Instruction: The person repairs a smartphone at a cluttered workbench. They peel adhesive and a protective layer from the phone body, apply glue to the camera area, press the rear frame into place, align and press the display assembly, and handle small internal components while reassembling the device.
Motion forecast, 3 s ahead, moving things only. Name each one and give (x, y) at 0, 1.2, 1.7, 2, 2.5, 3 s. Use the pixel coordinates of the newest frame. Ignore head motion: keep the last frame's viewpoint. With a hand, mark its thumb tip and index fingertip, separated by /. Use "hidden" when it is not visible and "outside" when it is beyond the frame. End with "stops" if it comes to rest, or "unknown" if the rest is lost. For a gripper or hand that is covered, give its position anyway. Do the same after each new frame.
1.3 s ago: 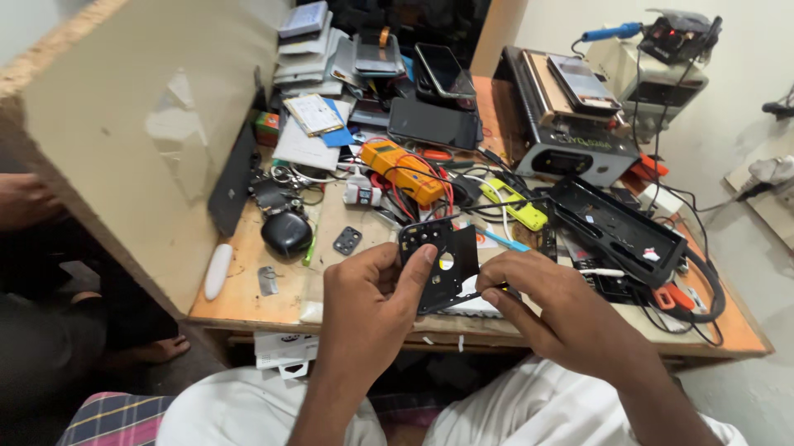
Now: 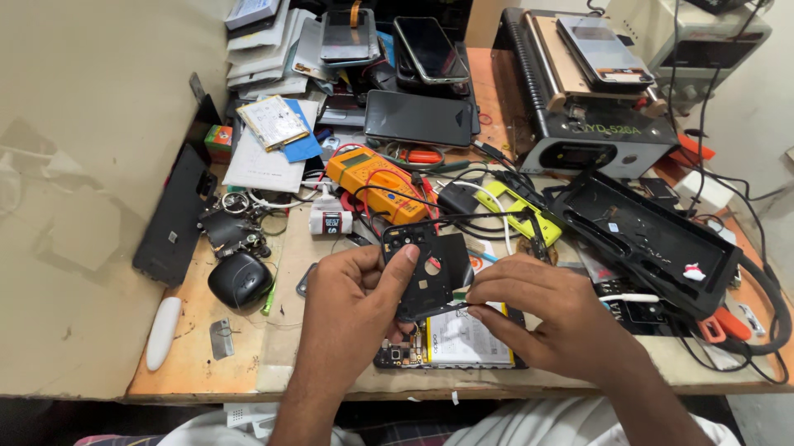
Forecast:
black phone rear frame: (431, 273) (442, 275) (438, 275) (437, 278) (430, 255) (424, 271)
left hand: (412, 251)/(421, 274) (414, 243)/(417, 289) (408, 242)/(415, 283) (402, 244)/(407, 283) (403, 232)/(416, 254) (408, 280)/(392, 299)
right hand: (476, 318)/(473, 300) (480, 322)/(481, 304) (472, 325)/(474, 310) (468, 328)/(470, 313) (463, 306)/(463, 291) (458, 308)/(453, 299)

